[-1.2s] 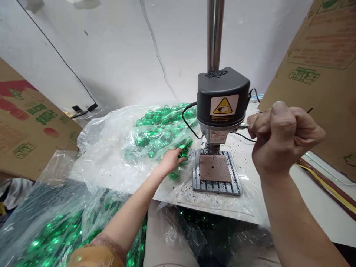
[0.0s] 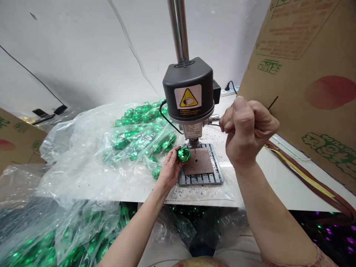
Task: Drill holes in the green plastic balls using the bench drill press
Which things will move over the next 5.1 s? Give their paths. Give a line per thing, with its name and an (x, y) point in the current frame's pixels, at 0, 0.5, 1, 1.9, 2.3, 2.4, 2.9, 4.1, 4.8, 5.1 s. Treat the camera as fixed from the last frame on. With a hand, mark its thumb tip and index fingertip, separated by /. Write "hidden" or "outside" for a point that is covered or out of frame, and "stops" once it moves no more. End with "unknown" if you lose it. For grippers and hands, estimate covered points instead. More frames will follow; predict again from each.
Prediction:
shiny green plastic ball: (184, 155) (191, 153) (194, 154) (197, 157) (197, 157) (197, 157) (197, 157) (204, 219) hidden hidden
left hand: (178, 150)/(180, 147) (191, 153)/(188, 145) (196, 158)/(192, 147) (201, 162)/(194, 151) (201, 163)/(195, 151) (201, 162)/(195, 151) (202, 163)/(195, 151) (206, 232)/(210, 223) (171, 147)/(172, 143) (173, 145)/(174, 143)
right hand: (238, 100)/(233, 130) (238, 100)/(236, 130) (239, 101)/(234, 129) (235, 96)/(235, 129) (235, 115)/(234, 141) (235, 117)/(236, 142) (231, 127)/(240, 148) (236, 90)/(237, 122) (237, 96)/(234, 127) (237, 97)/(234, 128)

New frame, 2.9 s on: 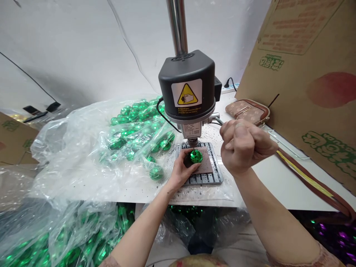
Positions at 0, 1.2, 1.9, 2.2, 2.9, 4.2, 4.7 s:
shiny green plastic ball: (196, 156) (203, 219) hidden hidden hidden hidden hidden
shiny green plastic ball: hidden hidden (169, 136) (170, 137) (183, 154) (196, 157) (195, 157)
drill press feed lever: (221, 123) (221, 119) (222, 118) (222, 118) (223, 118) (225, 119) (222, 115)
left hand: (201, 162)/(193, 150) (205, 232)/(209, 224) (169, 146)/(170, 142) (171, 144)/(172, 142) (189, 154)/(180, 148) (200, 162)/(193, 148) (200, 164)/(193, 150)
right hand: (233, 127)/(242, 149) (240, 86)/(241, 122) (242, 92)/(237, 127) (242, 94)/(237, 129) (242, 98)/(236, 130) (240, 94)/(238, 129) (236, 77)/(238, 113)

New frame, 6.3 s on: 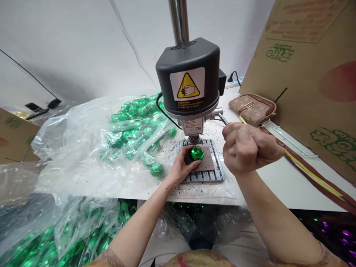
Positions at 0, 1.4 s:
shiny green plastic ball: (197, 154) (186, 172)
left hand: (201, 160)/(194, 148) (193, 179)/(182, 167)
right hand: (234, 129)/(247, 153) (252, 58)/(242, 103)

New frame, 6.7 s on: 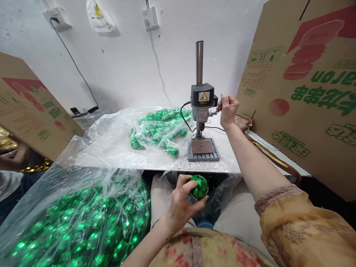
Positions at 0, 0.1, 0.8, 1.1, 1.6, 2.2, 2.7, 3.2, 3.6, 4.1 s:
shiny green plastic ball: (199, 186) (200, 185) (197, 175) (197, 170) (196, 168) (194, 164) (209, 193) hidden hidden hidden
left hand: (204, 194)/(199, 183) (204, 192)/(200, 181) (203, 181)/(194, 170) (202, 176)/(194, 167) (200, 173)/(194, 165) (197, 170)/(191, 162) (213, 200)/(212, 189) (198, 155)/(201, 156) (180, 139)/(182, 137) (185, 131)/(186, 129)
right hand: (225, 90)/(221, 104) (225, 90)/(222, 104) (226, 91)/(224, 106) (225, 92)/(223, 106) (224, 94)/(224, 105) (226, 94)/(223, 107) (226, 96)/(223, 108) (224, 97)/(223, 107) stops

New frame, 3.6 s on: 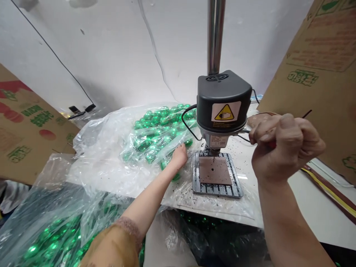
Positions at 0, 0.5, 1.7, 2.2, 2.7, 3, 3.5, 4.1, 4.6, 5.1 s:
shiny green plastic ball: hidden (188, 140) (207, 162) (210, 162) (210, 163) (213, 163) stops
left hand: (184, 152)/(187, 149) (191, 142)/(192, 138) (210, 166)/(203, 154) (212, 169)/(207, 156) (213, 169)/(208, 157) (217, 168)/(211, 157) (218, 169)/(210, 158) stops
right hand: (280, 118)/(267, 144) (281, 121)/(270, 145) (284, 122)/(268, 145) (285, 121)/(268, 144) (280, 118)/(267, 146) (280, 118)/(268, 146) (270, 86)/(267, 117) (274, 101)/(269, 134) (273, 124)/(266, 151) (270, 134)/(274, 159)

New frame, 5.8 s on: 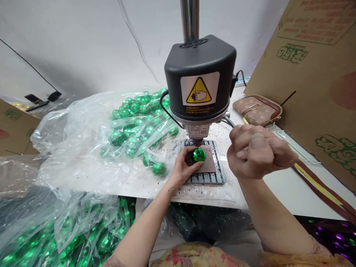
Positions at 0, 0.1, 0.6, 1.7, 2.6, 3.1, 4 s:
shiny green plastic ball: (174, 131) (174, 131) (174, 131) (172, 132) (186, 158) (192, 156) (200, 154)
drill press feed lever: (233, 125) (232, 125) (233, 117) (232, 115) (237, 116) (241, 117) (240, 110)
left hand: (203, 161)/(196, 150) (203, 161)/(196, 149) (202, 160)/(196, 149) (170, 137)/(174, 134) (182, 153)/(183, 146) unknown
right hand: (244, 136)/(257, 158) (243, 137)/(255, 158) (261, 97)/(257, 135) (269, 81)/(256, 124) (271, 83)/(254, 126) (272, 87)/(254, 126) (267, 41)/(254, 92)

